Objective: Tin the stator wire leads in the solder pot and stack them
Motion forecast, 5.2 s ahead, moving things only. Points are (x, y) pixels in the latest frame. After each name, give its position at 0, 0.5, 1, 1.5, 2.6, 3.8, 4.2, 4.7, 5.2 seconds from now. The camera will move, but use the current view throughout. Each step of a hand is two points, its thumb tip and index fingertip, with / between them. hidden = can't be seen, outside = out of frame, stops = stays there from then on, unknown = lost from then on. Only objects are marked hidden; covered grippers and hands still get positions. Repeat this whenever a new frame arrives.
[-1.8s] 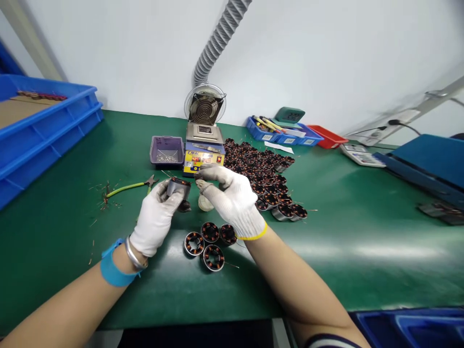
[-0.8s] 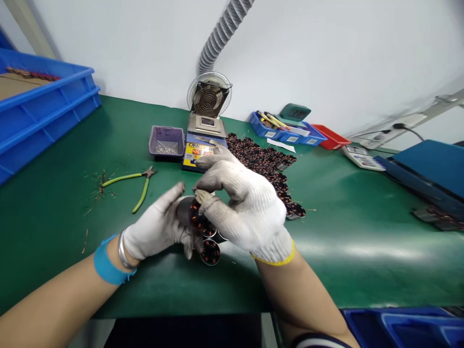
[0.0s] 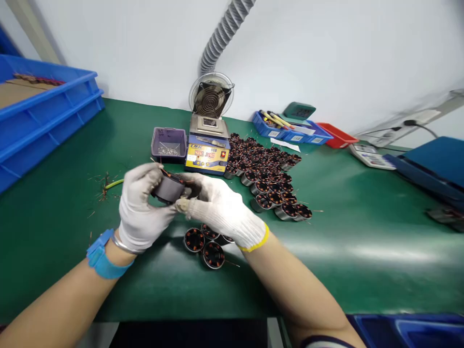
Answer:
copper-wound stator: (170, 189) (207, 212) (235, 197) (231, 198) (227, 108) (259, 184) (238, 232) (230, 231) (230, 231)
copper-wound stator: (262, 202) (262, 202) (262, 202) (262, 202) (262, 202) (262, 202) (262, 202) (265, 203) (171, 197)
left hand: (180, 197)/(164, 173) (195, 209)/(192, 207) (194, 192)/(187, 190) (195, 195)/(189, 189) (192, 190)/(190, 184) (193, 191)/(190, 186) (193, 191)/(188, 186) (191, 188)/(188, 184) (164, 168)/(182, 188)
right hand: (173, 205)/(172, 183) (210, 222)/(199, 194) (234, 210)/(232, 189) (225, 209)/(224, 189) (225, 121)/(226, 106) (253, 184)/(254, 178) (231, 249)/(232, 220) (259, 212)/(259, 206) (186, 207)/(184, 171)

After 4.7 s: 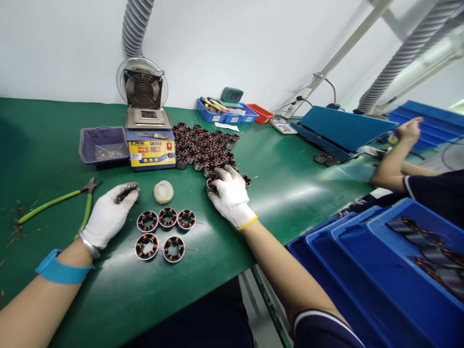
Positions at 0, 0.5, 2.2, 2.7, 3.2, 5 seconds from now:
copper-wound stator: (214, 184) (104, 210) (123, 203) (156, 197) (180, 186) hidden
left hand: (138, 191)/(137, 187) (85, 179)/(123, 194) (139, 212)/(108, 180) (118, 208)/(116, 220) (92, 188)/(101, 196) (136, 187)/(137, 186)
right hand: (212, 193)/(211, 188) (120, 216)/(106, 178) (140, 205)/(108, 186) (165, 202)/(146, 182) (181, 194)/(175, 175) unknown

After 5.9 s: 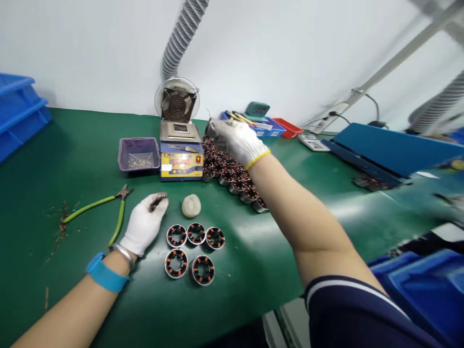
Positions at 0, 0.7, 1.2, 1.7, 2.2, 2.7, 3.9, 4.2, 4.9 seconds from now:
copper-wound stator: (214, 130) (223, 225) stops
copper-wound stator: hidden hidden (267, 203) (147, 226) (155, 234) (177, 237) (165, 226) (177, 219) (184, 215)
left hand: (168, 199)/(166, 196) (166, 201)/(163, 197) (165, 200)/(162, 196) (131, 191)/(156, 204) (153, 201)/(162, 221) (174, 217)/(175, 216) (146, 208)/(144, 197) (125, 205)/(136, 223) (137, 214)/(135, 222)
right hand: (209, 122)/(211, 134) (246, 223)/(257, 198) (261, 208)/(268, 190) (161, 232)/(151, 188) (181, 206)/(176, 210) (189, 214)/(190, 224) (180, 221)/(162, 203) (192, 219)/(172, 202) (195, 218)/(181, 199)

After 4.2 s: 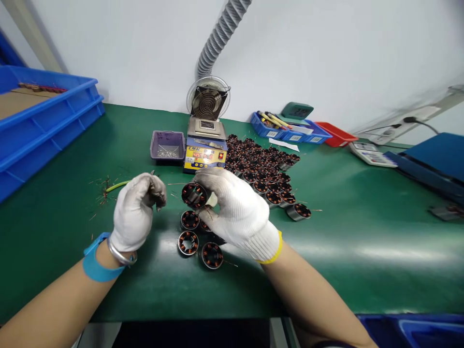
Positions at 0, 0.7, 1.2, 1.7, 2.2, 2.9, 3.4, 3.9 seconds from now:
copper-wound stator: (196, 194) (202, 194) (227, 194) (226, 194) (235, 188) (223, 103) (216, 97) hidden
left hand: (155, 177)/(161, 195) (164, 185)/(161, 192) (182, 184)/(181, 184) stops
right hand: (208, 202)/(193, 182) (210, 202)/(201, 183) (234, 206)/(227, 187) (228, 207)/(221, 190) (232, 198)/(229, 183) (222, 111)/(225, 103) (209, 107)/(219, 103) unknown

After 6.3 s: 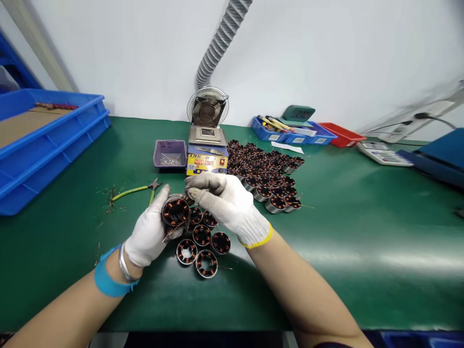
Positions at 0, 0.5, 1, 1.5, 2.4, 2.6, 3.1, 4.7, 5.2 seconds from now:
copper-wound stator: hidden (191, 217) (185, 212) (184, 210) (209, 211) (213, 215) (235, 204) hidden (215, 109)
right hand: (189, 192)/(186, 190) (199, 200)/(198, 210) (210, 187)/(208, 195) (198, 211)/(176, 196) (215, 218)/(210, 200) (217, 223)/(212, 206) (236, 214)/(233, 197) unknown

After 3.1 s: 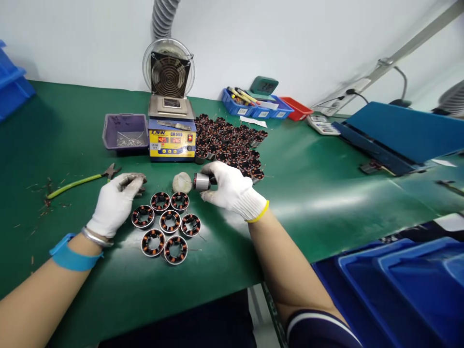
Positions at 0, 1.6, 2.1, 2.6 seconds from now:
copper-wound stator: (204, 182) hidden (176, 70) hidden
left hand: (144, 178)/(144, 179) (148, 175)/(150, 175) stops

